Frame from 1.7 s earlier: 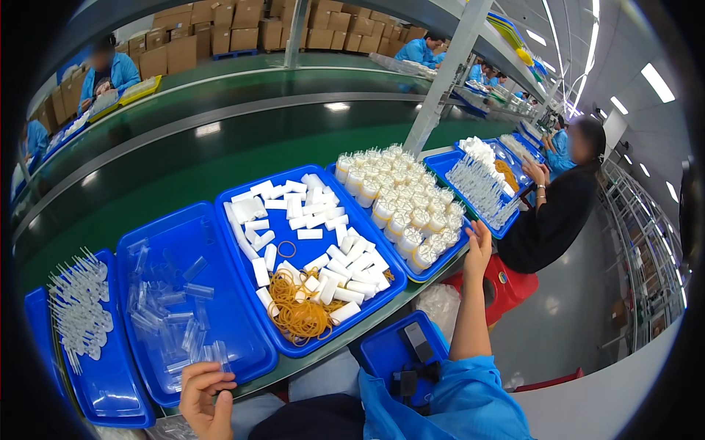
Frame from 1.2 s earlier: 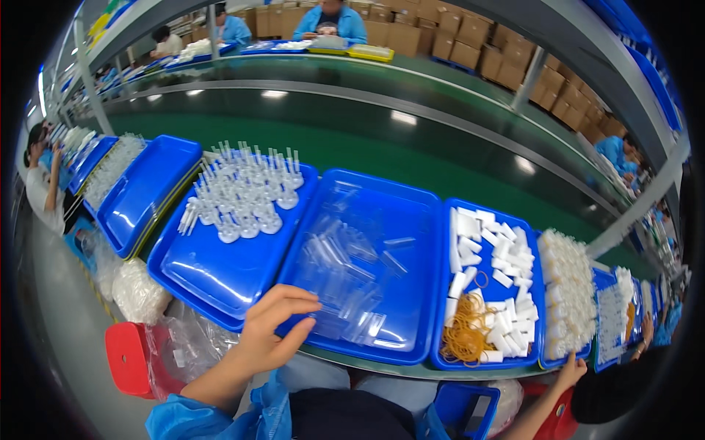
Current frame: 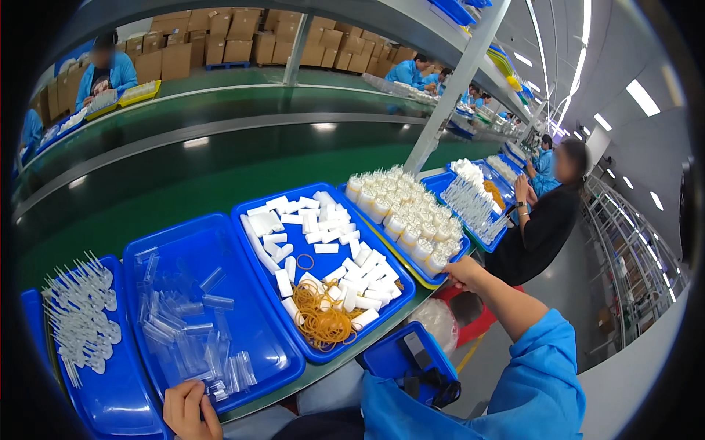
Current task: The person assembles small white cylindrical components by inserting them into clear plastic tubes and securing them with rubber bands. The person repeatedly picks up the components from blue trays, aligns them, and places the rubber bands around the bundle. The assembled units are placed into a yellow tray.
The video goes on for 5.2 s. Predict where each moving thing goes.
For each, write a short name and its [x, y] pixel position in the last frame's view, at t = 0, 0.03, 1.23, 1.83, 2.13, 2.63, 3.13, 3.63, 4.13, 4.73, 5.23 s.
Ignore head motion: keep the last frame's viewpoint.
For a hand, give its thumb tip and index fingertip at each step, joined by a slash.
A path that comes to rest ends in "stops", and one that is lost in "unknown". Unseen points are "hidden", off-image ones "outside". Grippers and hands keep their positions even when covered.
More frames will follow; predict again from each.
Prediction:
blue tray of banded white assemblies: [405, 222] [407, 220] [389, 168] [191, 145] [171, 144] [208, 123] [219, 142] [206, 152] [206, 140] [205, 142] [210, 161]
left hand: [203, 398]/[201, 389] [204, 397]/[202, 388] [204, 396]/[202, 388] [209, 400]/[205, 392] [214, 402]/[208, 393] [220, 405]/[213, 396] [217, 407]/[210, 394] [217, 408]/[209, 396] [218, 403]/[210, 394] [221, 410]/[211, 396] [213, 408]/[208, 395]
right hand: [440, 270]/[449, 277] [442, 269]/[451, 276] [455, 211]/[454, 199] [271, 151]/[270, 145] [245, 144]/[247, 139] [250, 138]/[254, 130] [244, 164]/[251, 159] [233, 175]/[242, 169] [245, 160]/[247, 152] [248, 163]/[249, 156] [274, 152]/[271, 153]

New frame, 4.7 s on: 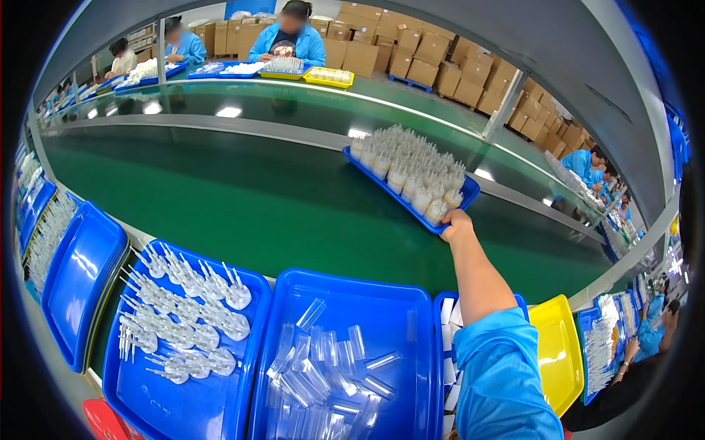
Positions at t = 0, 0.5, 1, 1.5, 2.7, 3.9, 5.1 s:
blue tray of banded white assemblies: [410, 176] [404, 197] [426, 203] [432, 198] [568, 280] stops
white round base with prongs: hidden hidden hidden hidden hidden [162, 369] outside
small white cylindrical piece: hidden hidden hidden hidden hidden [509, 420] [460, 438]
left hand: outside outside outside outside outside [174, 389]/[156, 354] outside
right hand: [442, 217]/[443, 209] [468, 217]/[465, 215] [486, 243]/[482, 240] [483, 220]/[477, 221] [524, 405]/[532, 394] [502, 419]/[504, 412] outside

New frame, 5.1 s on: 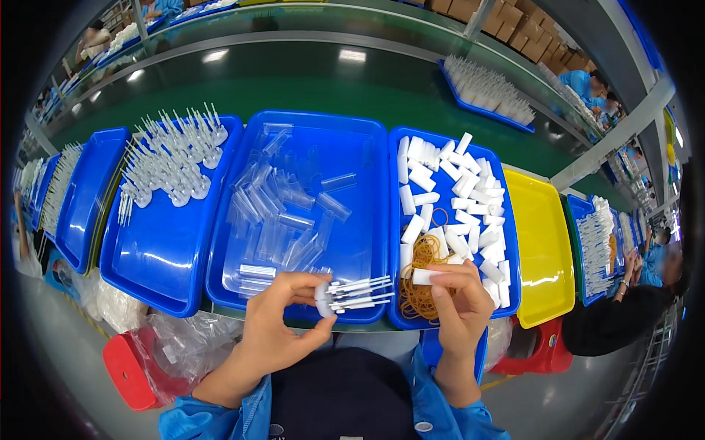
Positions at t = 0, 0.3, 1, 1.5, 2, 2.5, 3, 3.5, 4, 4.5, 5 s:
white round base with prongs: [336, 297] [346, 307] [343, 308] [335, 297] [355, 314] [340, 300] [338, 302] [340, 304] [347, 307] [349, 316] [349, 315]
small white cylindrical piece: [428, 277] [432, 292] [408, 304] [388, 302] [373, 322] [358, 305] [357, 307] [358, 313] [365, 316] [368, 326] [369, 325]
small white cylindrical piece: hidden hidden hidden hidden hidden hidden [465, 251] [414, 293] [403, 303] [390, 308] [368, 309]
left hand: [333, 318]/[322, 280] [341, 326]/[337, 286] [336, 328]/[331, 289] [332, 321]/[319, 277] [352, 335]/[347, 291] [332, 320]/[332, 282] [336, 319]/[332, 284] [333, 323]/[334, 286] [339, 327]/[343, 296] stops
right hand: [435, 287]/[432, 281] [437, 292]/[442, 285] [425, 306]/[423, 300] [408, 305]/[401, 297] [394, 322]/[387, 307] [477, 261]/[484, 248] [475, 256]/[475, 248] [435, 291]/[425, 289] [422, 300]/[417, 293] [411, 303]/[409, 301] [372, 325]/[377, 308]

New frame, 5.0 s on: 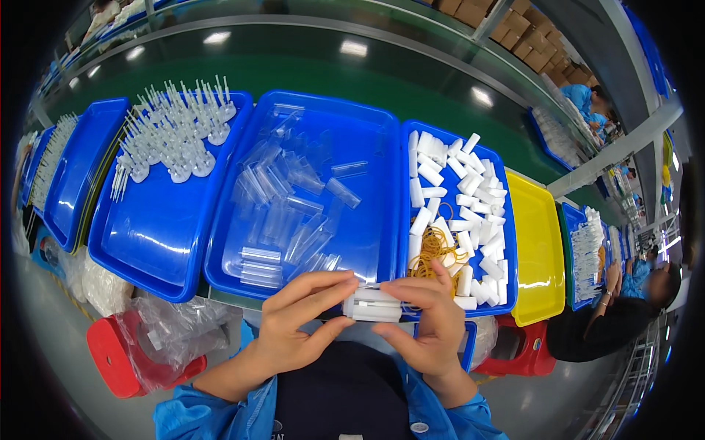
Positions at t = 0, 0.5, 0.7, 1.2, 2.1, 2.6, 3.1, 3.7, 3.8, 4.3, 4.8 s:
white round base with prongs: [356, 304] [359, 293] [357, 299] [352, 299] [352, 302] [344, 300] [343, 296] [342, 298] [345, 300] [355, 309] [352, 303]
small white cylindrical piece: hidden [480, 234] [474, 231] [443, 270] [400, 295] [363, 297] hidden hidden hidden hidden hidden
small white cylindrical piece: hidden hidden hidden hidden hidden hidden [491, 234] [404, 296] [407, 296] [370, 309] [372, 309]
left hand: [348, 319]/[355, 282] [352, 317]/[355, 280] [347, 316]/[352, 286] [344, 318]/[345, 279] [350, 323]/[350, 283] [343, 319]/[340, 284] [340, 318]/[337, 274] [336, 321]/[336, 276] [342, 320]/[341, 278] [354, 327]/[357, 286] [347, 323]/[347, 286]
right hand: [380, 314]/[387, 297] [474, 249]/[481, 246] [468, 249]/[475, 247] [457, 279]/[465, 274] [416, 304]/[418, 284] [441, 277]/[443, 265] [483, 243]/[489, 233] [412, 309]/[414, 292] [415, 309]/[415, 289] [389, 321]/[389, 309] [471, 235]/[479, 233]

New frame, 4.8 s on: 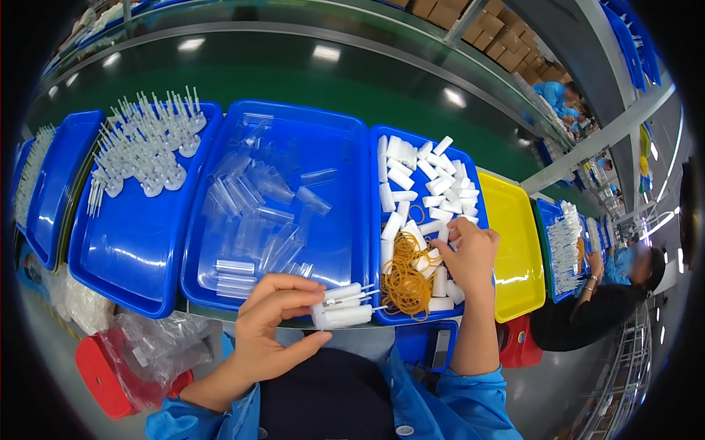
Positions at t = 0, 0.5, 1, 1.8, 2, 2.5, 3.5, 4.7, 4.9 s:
white round base with prongs: [328, 311] [325, 309] [310, 304] [329, 313] [317, 311] [256, 275] [308, 293] [314, 299] [310, 299]
small white cylindrical piece: hidden [450, 229] [421, 267] [348, 310] [333, 310] hidden hidden hidden hidden
clear plastic tube: [314, 200] [314, 200] [314, 200] [314, 200] [314, 200] [309, 200] [407, 288] [384, 304] [376, 301]
left hand: [325, 331]/[322, 295] [322, 331]/[314, 290] [307, 328]/[297, 285] [326, 333]/[326, 292] [315, 330]/[313, 289] [257, 302]/[240, 250] [314, 318]/[309, 278] [321, 322]/[319, 285] [318, 322]/[319, 286]
right hand: [446, 237]/[454, 234] [450, 239]/[453, 229] [433, 268]/[435, 264] [367, 322]/[358, 308] [359, 326]/[346, 314] [321, 224]/[317, 221] [417, 296]/[420, 274] [392, 314]/[405, 294] [387, 310]/[402, 289]

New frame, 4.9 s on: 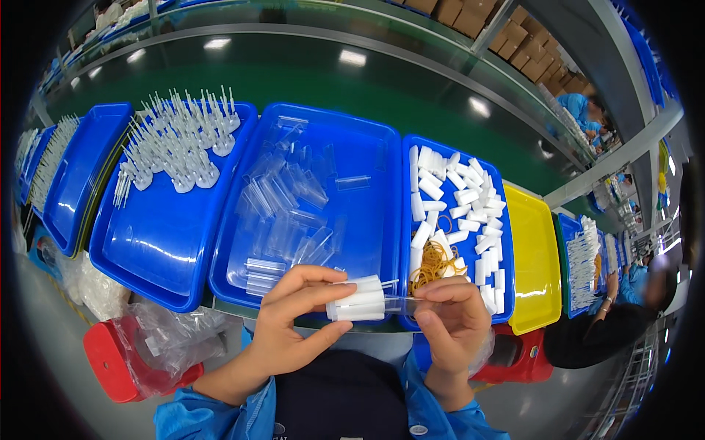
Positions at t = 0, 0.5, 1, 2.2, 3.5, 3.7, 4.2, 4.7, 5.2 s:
white round base with prongs: [342, 301] [306, 283] [289, 272] [343, 303] [352, 302] [369, 297] [319, 267] [283, 257] [325, 295]
clear plastic tube: [408, 306] [359, 265] [345, 265] [414, 310] [412, 303] [418, 276] [356, 250] [314, 266] [374, 294]
left hand: [348, 324]/[352, 290] [310, 308]/[311, 269] [289, 295]/[294, 265] [361, 323]/[363, 290] [368, 323]/[375, 292] [370, 311]/[369, 280] [323, 286]/[307, 248] [273, 263]/[270, 235] [331, 317]/[331, 278]
right hand: [416, 315]/[431, 296] [375, 289]/[384, 269] [349, 279]/[356, 260] [428, 317]/[435, 298] [413, 312]/[430, 278] [372, 308]/[438, 259] [358, 300]/[370, 262] [342, 284]/[347, 269] [427, 306]/[438, 286]

